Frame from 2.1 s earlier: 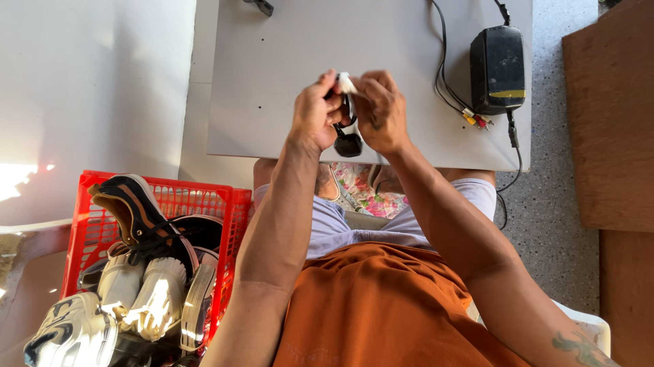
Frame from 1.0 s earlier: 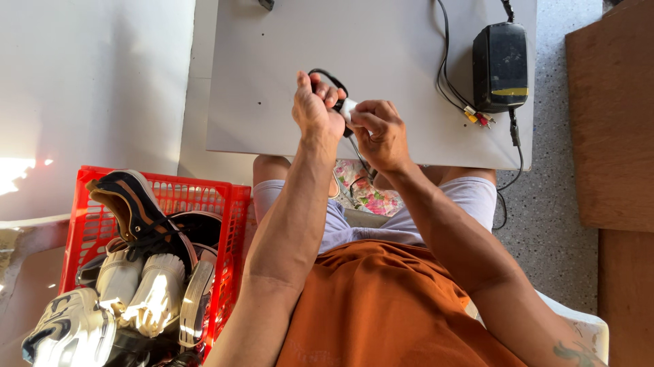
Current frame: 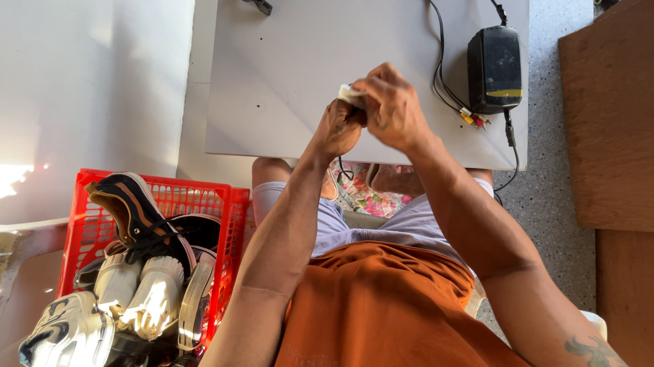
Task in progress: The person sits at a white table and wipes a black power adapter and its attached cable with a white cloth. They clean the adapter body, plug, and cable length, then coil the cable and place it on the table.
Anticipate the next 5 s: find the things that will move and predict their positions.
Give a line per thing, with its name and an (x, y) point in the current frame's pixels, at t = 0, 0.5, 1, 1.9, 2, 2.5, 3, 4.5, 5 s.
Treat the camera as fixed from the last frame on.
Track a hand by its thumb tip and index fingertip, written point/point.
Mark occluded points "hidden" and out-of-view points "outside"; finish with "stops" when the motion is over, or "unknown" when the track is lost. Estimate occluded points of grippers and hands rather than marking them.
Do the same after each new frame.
black power cable with plug adapter: (357, 110) (353, 111) (347, 120) (338, 102) (337, 92) (339, 93) (337, 89) (322, 74) (360, 124)
white cloth: (349, 95) (362, 98) (353, 101) (332, 89) (335, 100) (343, 100) (340, 98) (355, 126) (370, 68)
left hand: (357, 119)/(364, 117) (346, 100)/(344, 116) (334, 88)/(335, 102) (321, 76)/(350, 87) (299, 77)/(348, 86) (301, 78)/(352, 88) (297, 73)/(346, 85) (333, 67)/(334, 73) (354, 89)/(365, 108)
right hand: (373, 89)/(357, 84) (369, 102)/(355, 94) (368, 113)/(360, 104) (338, 103)/(333, 92) (338, 111)/(334, 103) (345, 111)/(343, 110) (344, 108)/(342, 101) (364, 118)/(364, 124) (368, 62)/(384, 67)

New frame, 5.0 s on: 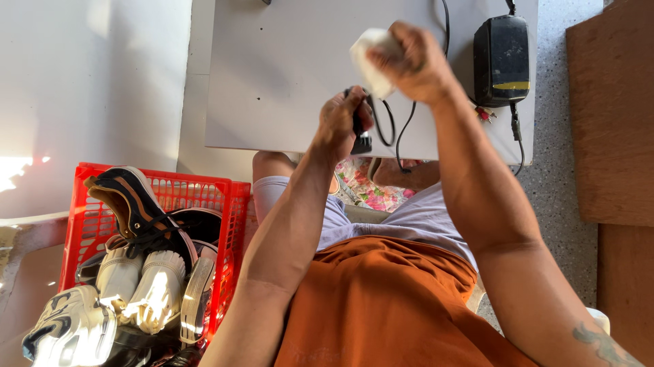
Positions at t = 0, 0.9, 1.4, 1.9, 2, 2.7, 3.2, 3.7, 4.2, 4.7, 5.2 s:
black power cable with plug adapter: (362, 117) (317, 97) (337, 126) (336, 108) (319, 96) (332, 94) (337, 91) (342, 95) (348, 104) (343, 95) (333, 92)
white cloth: (373, 59) (364, 103) (347, 92) (360, 78) (355, 108) (382, 95) (398, 76) stops
left hand: (356, 81)/(367, 101) (295, 64)/(301, 79) (346, 84)/(351, 98) (318, 79)/(323, 93) (293, 64)/(302, 75) (338, 66)/(334, 78) (348, 65)/(338, 76) (354, 67)/(346, 77) (348, 79)/(342, 74) (322, 54)/(329, 71) (314, 54)/(322, 69)
right hand: (370, 53)/(387, 58) (365, 98)/(367, 107) (345, 87)/(356, 91) (360, 73)/(358, 83) (353, 106)/(355, 108) (391, 81)/(393, 85) (363, 94)/(356, 80) (359, 93)/(350, 52) (355, 93)/(355, 89) (364, 85)/(355, 95) (375, 120)/(369, 127)

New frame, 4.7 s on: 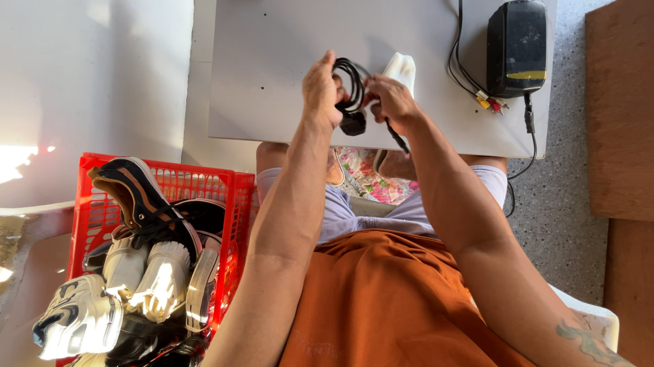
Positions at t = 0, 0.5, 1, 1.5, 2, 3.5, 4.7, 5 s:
black power cable with plug adapter: (348, 90) (338, 87) (344, 82) (352, 80) (349, 87) (351, 73) (352, 92) (353, 89)
left hand: (327, 47)/(335, 65) (319, 47)/(327, 63) (323, 42)/(333, 59) (342, 43)/(350, 54) (330, 47)/(343, 54) (349, 43)/(349, 46) (339, 54)/(352, 55) (336, 47)/(345, 51)
right hand: (371, 80)/(361, 89) (381, 116)/(374, 124) (374, 71)/(374, 77) (350, 89)/(367, 89) (369, 85)/(358, 81) (359, 78)/(358, 70) (364, 80)/(352, 77) (369, 54)/(351, 64)

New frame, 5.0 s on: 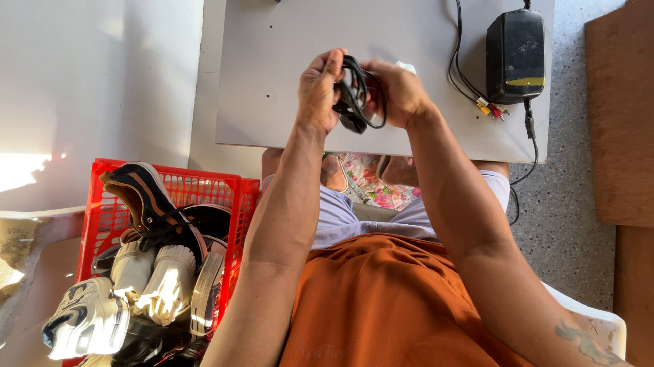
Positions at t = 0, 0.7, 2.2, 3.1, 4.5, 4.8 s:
black power cable with plug adapter: (355, 94) (349, 84) (356, 75) (347, 88) (350, 94) (350, 81)
left hand: (337, 54)/(346, 57) (343, 42)/(349, 50) (348, 47)/(347, 55) (332, 52)/(337, 58) (348, 70)/(342, 65) (361, 98)/(352, 96)
right hand: (369, 60)/(352, 70) (362, 86)/(374, 48) (372, 62)/(380, 60) (358, 103)/(347, 80) (354, 87)/(349, 77) (362, 71)/(356, 64)

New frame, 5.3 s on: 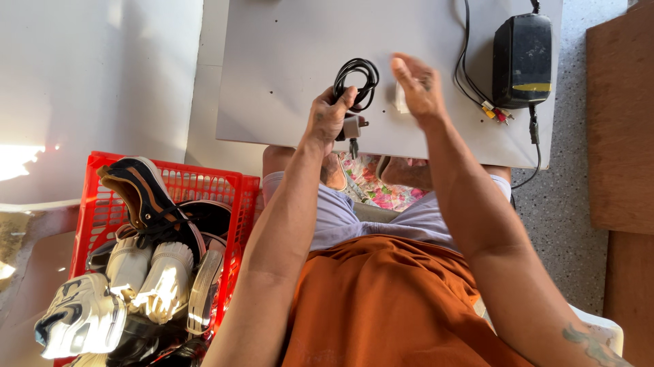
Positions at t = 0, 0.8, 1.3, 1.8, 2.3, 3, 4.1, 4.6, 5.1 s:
black power cable with plug adapter: (355, 92) (355, 97) (360, 93) (354, 104) (353, 85) (360, 75) (326, 78) (335, 82) (346, 81)
white cloth: (402, 98) (364, 68) (374, 65) (350, 80) (373, 77) (385, 48) (375, 100) (389, 83) (388, 74)
left hand: (354, 87)/(355, 96) (366, 101)/(368, 100) (368, 95)/(365, 104) (363, 109)/(366, 109) (360, 91)/(358, 96) (378, 91)/(370, 80) (314, 69)/(325, 80) (330, 75)/(333, 88) (348, 76)/(354, 82)
right hand: (394, 63)/(393, 55) (365, 80)/(361, 66) (381, 68)/(368, 68) (360, 85)/(352, 74) (373, 84)/(362, 93) (378, 55)/(378, 43) (367, 112)/(363, 105) (389, 91)/(389, 76) (388, 100)/(381, 77)

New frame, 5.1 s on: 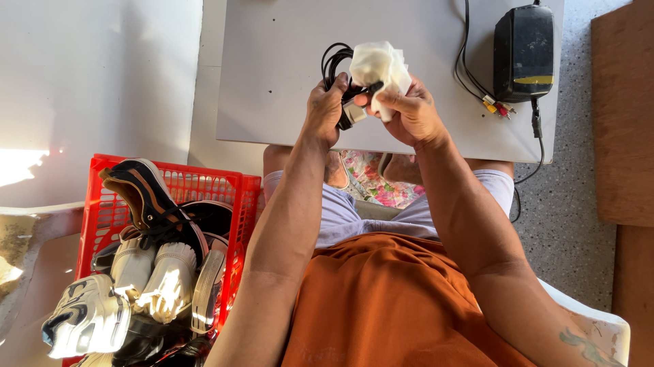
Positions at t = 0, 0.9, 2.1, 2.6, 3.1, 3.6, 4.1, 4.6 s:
black power cable with plug adapter: (340, 80) (343, 76) (356, 81) (354, 78) (335, 68) (356, 84) (363, 90) (357, 88)
white cloth: (380, 71) (411, 54) (401, 61) (374, 47) (351, 88) (387, 73) (392, 80) (395, 72)
left hand: (342, 75)/(348, 80) (343, 68)/(341, 79) (361, 89)/(347, 63) (359, 87)/(350, 62) (339, 70)/(326, 58) (355, 95)/(353, 61) (360, 97)/(369, 67) (350, 95)/(367, 72)
right hand: (381, 97)/(374, 74) (398, 64)/(395, 55) (389, 68)/(391, 53) (378, 69)/(377, 46) (369, 106)/(358, 82) (379, 74)/(369, 67) (397, 59)/(366, 69) (379, 77)/(373, 68)

